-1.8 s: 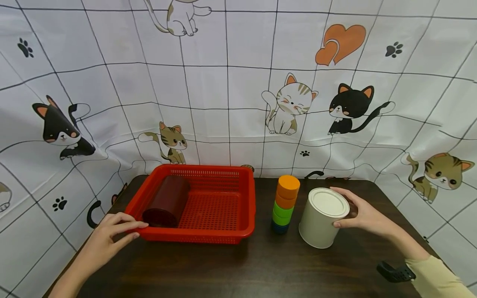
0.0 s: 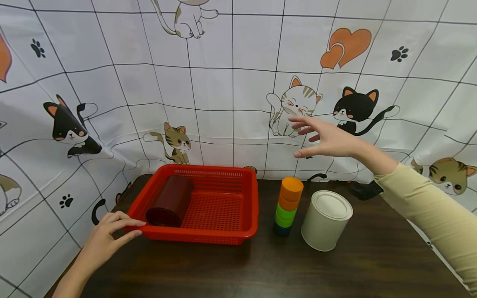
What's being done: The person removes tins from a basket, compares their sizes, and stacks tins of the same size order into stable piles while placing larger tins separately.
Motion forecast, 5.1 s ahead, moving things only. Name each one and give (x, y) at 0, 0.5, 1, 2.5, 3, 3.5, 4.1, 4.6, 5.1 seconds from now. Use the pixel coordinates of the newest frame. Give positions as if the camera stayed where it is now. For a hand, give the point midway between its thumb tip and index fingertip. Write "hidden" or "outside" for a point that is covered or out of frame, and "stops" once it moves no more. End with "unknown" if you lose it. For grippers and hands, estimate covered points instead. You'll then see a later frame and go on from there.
dark red tin: (171, 201) (171, 201) (171, 201) (171, 201) (171, 201) (169, 206) (183, 204) stops
right hand: (289, 137) (239, 139) (205, 153) (164, 200) (157, 210) (161, 218) (175, 216) stops

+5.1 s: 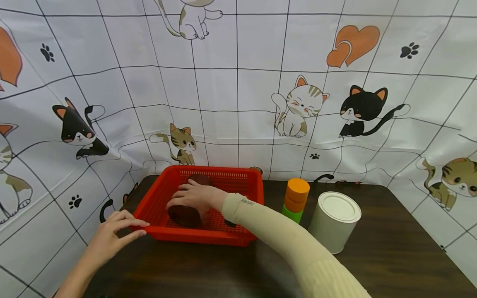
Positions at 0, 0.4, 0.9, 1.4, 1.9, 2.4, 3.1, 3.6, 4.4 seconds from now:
dark red tin: (189, 203) (190, 202) (191, 202) (191, 198) (188, 194) (187, 185) (195, 155) (211, 136) (271, 124)

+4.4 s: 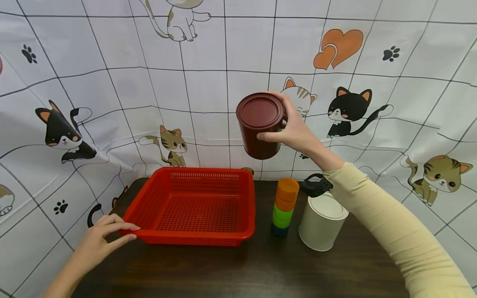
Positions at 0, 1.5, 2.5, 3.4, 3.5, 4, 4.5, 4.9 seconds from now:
dark red tin: (260, 125) (373, 164) (372, 213) (367, 224) stops
right hand: (260, 113) (377, 152) (376, 198) (372, 209) stops

